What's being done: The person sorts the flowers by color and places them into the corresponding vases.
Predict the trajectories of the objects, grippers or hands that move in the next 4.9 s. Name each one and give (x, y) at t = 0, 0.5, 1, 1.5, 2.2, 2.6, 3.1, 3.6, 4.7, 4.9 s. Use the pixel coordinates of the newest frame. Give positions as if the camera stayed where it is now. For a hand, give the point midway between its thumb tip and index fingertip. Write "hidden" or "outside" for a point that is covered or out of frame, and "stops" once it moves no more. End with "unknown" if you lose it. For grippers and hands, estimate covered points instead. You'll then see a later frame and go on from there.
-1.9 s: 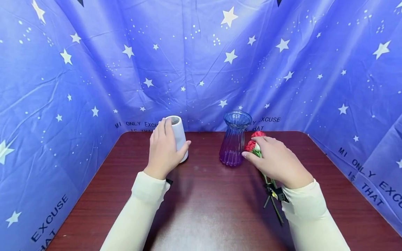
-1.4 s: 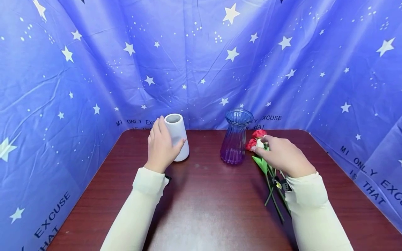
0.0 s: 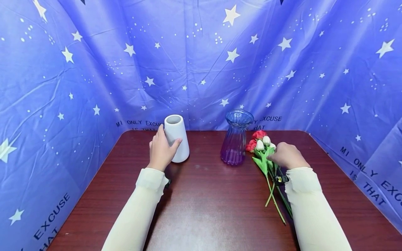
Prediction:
white tulip with green leaves: (270, 162) (270, 163) (270, 163) (269, 163) (270, 159) (267, 152) (266, 145) (260, 141) (237, 126) (231, 123)
right hand: (278, 159) (272, 166) (270, 169) (272, 168) (276, 155) (277, 149) (274, 140) (271, 137) (247, 121) (241, 119)

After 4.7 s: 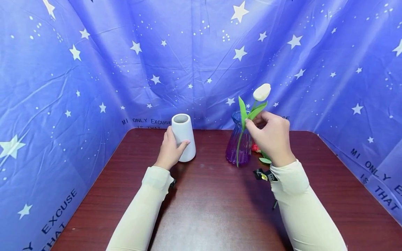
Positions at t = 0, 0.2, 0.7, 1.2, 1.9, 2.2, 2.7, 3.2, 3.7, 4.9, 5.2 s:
white tulip with green leaves: (244, 126) (238, 123) (229, 110) (226, 103) (220, 98) (214, 97) (207, 97) (205, 94) (199, 100) (192, 110) (191, 113)
right hand: (255, 121) (248, 118) (241, 107) (239, 98) (232, 94) (226, 94) (219, 93) (217, 91) (209, 97) (202, 107) (201, 110)

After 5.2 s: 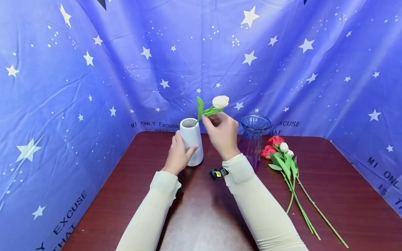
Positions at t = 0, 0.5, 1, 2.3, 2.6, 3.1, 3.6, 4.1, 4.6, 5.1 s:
white tulip with green leaves: (200, 119) (198, 121) (195, 122) (192, 122) stops
right hand: (209, 115) (207, 119) (203, 121) (200, 122) (200, 120) (201, 122) (208, 128) (215, 133) (226, 139) (242, 142)

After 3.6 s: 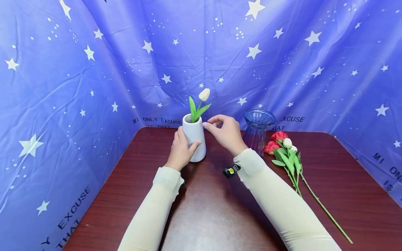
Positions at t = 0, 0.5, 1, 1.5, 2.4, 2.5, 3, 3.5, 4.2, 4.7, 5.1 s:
right hand: (211, 123) (218, 129) (230, 134) (247, 138) (289, 132) (292, 132) (300, 138) (302, 145) (300, 154) (299, 158) (299, 160)

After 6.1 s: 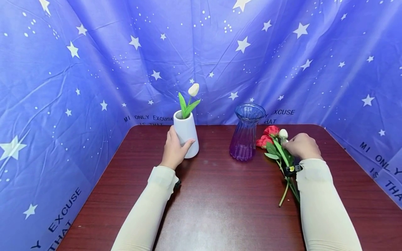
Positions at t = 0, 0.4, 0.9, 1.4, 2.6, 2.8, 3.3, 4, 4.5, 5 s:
white tulip with green leaves: (285, 158) (288, 154) (290, 149) (291, 142) (288, 132) (284, 129) (278, 127) (268, 124) (263, 117) (260, 109)
right hand: (291, 147) (293, 140) (296, 131) (299, 124) (304, 114) (302, 113) (296, 114) (287, 113) (283, 107) (282, 100)

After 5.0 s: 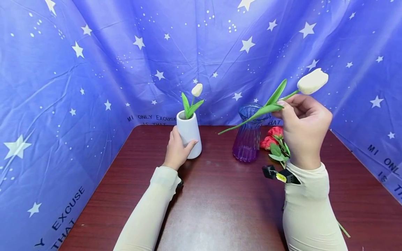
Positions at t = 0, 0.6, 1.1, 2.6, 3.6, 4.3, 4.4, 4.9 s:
white tulip with green leaves: (264, 110) (259, 102) (245, 101) (218, 109) (211, 97) (201, 102) (200, 103) (197, 106)
right hand: (288, 101) (284, 94) (270, 95) (239, 103) (225, 88) (218, 93) (217, 94) (212, 98)

